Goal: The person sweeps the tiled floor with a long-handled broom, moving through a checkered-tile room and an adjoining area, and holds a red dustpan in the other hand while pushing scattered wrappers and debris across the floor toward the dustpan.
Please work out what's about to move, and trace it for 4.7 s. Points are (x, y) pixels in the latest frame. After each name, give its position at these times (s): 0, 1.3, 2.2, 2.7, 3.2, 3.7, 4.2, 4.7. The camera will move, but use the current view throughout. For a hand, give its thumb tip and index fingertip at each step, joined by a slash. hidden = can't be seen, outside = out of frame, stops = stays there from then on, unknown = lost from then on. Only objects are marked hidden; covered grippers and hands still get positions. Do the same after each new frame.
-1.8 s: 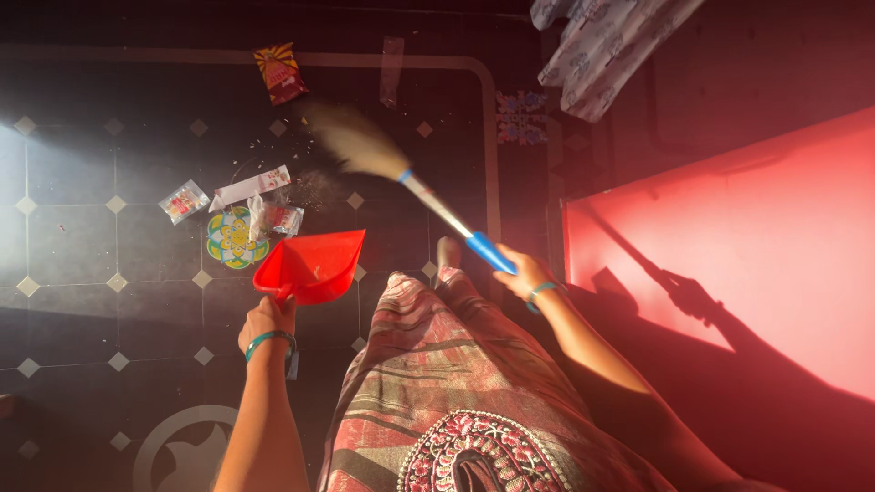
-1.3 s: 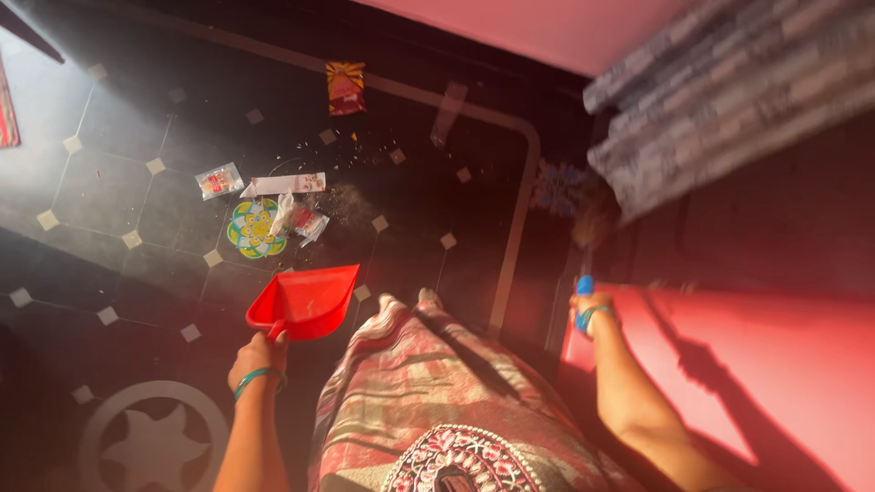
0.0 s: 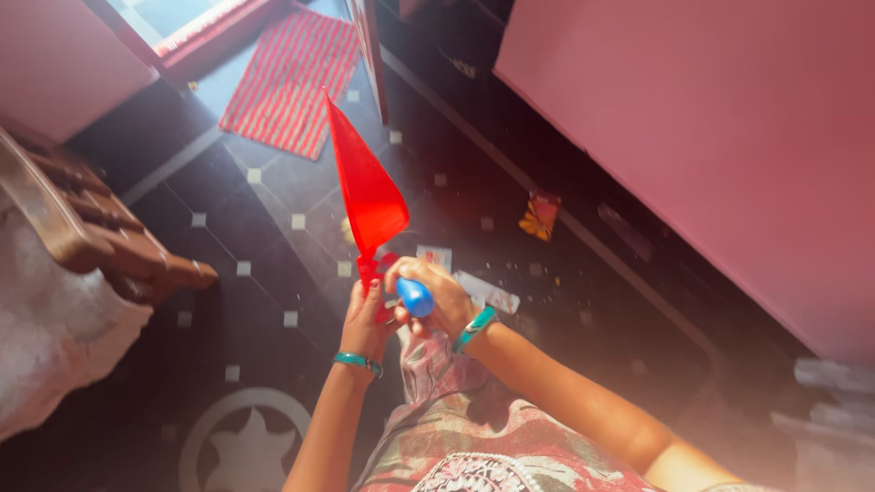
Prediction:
red plastic dustpan: (369, 198) outside outside outside outside outside outside outside
grass broom with blue handle: (414, 295) outside outside (314, 5) (158, 42) outside hidden hidden
carved wooden door: (369, 55) outside outside outside outside stops
left hand: (373, 282)/(383, 274) outside outside outside (129, 33)/(132, 32) outside outside outside
right hand: (407, 266)/(394, 286) outside outside outside outside outside outside outside

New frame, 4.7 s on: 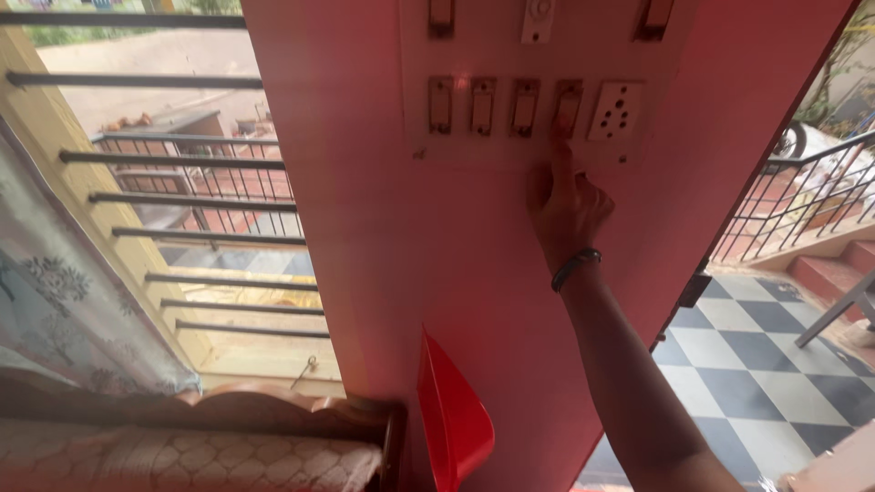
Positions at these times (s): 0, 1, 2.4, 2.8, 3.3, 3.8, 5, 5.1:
red plastic dustpan: (455, 414) outside hidden hidden hidden hidden hidden hidden
left hand: (425, 386)/(418, 382) outside unknown
right hand: (552, 163)/(564, 123) outside unknown

